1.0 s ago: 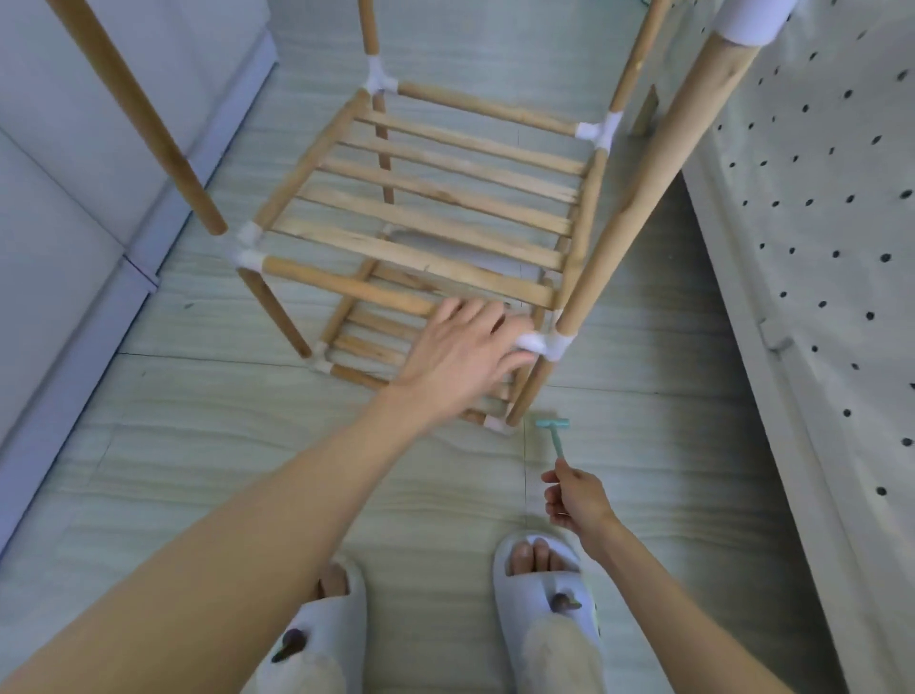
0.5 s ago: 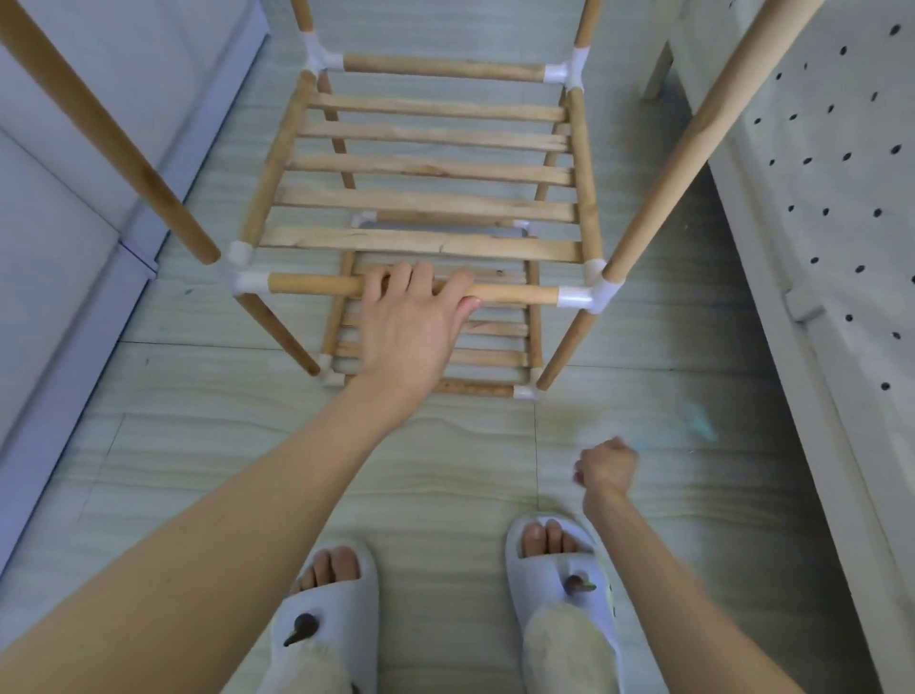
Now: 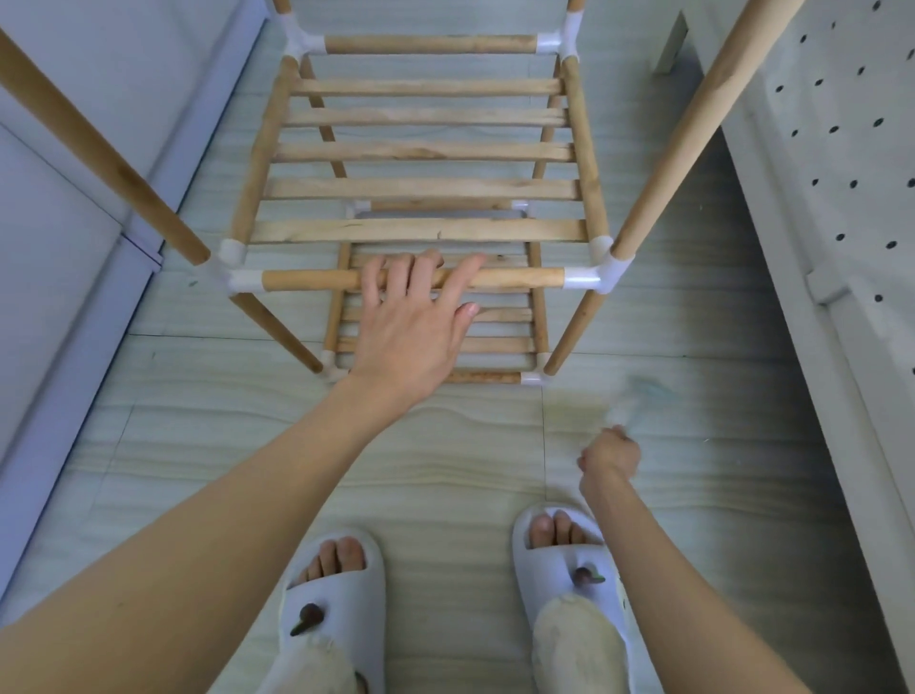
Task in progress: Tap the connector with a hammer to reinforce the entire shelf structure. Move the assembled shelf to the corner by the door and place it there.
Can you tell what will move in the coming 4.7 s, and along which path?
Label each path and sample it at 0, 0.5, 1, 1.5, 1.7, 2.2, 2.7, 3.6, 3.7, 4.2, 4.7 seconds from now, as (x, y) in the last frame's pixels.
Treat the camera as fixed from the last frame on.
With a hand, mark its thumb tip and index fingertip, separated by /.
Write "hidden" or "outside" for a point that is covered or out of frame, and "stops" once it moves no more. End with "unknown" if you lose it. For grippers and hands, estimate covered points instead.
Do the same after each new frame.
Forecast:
wooden slatted shelf with white connectors: (425, 157) (423, 157) (424, 156) (424, 156) (424, 156) (424, 156) (424, 156) (443, 127) (439, 121) outside outside
small teal hammer: (639, 402) (571, 396) (471, 420) (72, 562) (44, 609) outside outside hidden hidden hidden hidden
left hand: (466, 298)/(462, 256) (464, 299)/(461, 259) (422, 336)/(455, 272) (187, 522)/(198, 512) (95, 615)/(106, 611) (19, 675)/(24, 650) (47, 570)/(50, 528) outside outside unknown
right hand: (606, 432)/(588, 433) (566, 435)/(561, 438) (492, 454)/(483, 462) (174, 442)/(208, 461) (125, 506)/(158, 470) (227, 587)/(203, 551) (143, 499)/(165, 459) outside outside unknown

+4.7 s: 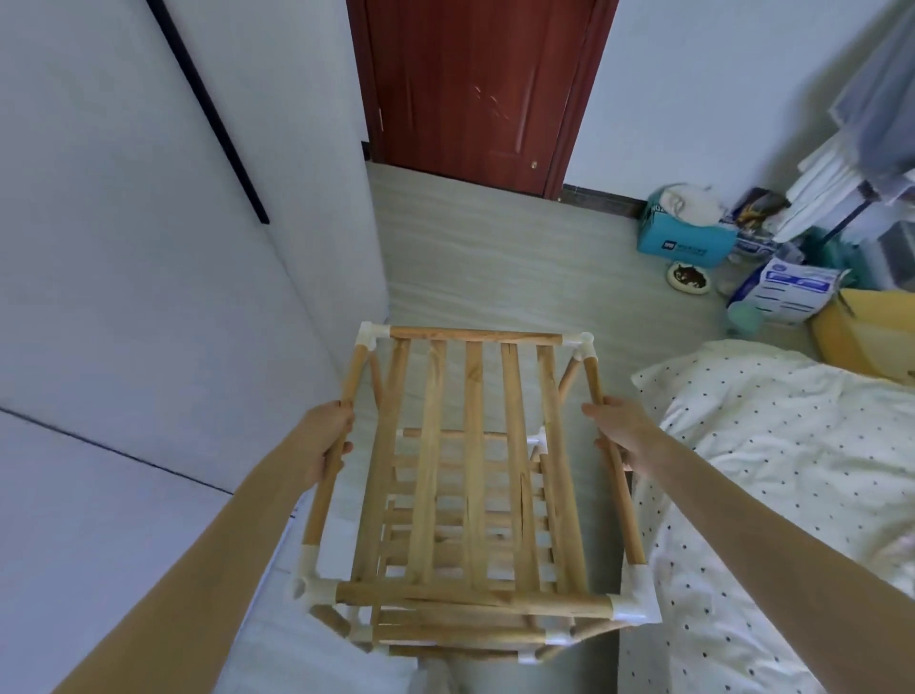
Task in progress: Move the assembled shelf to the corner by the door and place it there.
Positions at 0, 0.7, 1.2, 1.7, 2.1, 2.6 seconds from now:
wooden slatted shelf with white connectors: (472, 479) (499, 216) (467, 132) (410, 109) (374, 113) (362, 134)
left hand: (351, 413)/(359, 417) (425, 95)/(436, 92) (406, 31)/(412, 19) (356, 9)/(353, 15) (328, 31)/(325, 31) (318, 65)/(307, 71)
right hand: (584, 405)/(582, 407) (593, 83)/(588, 91) outside/(516, 2) outside outside (354, 29)/(346, 28)

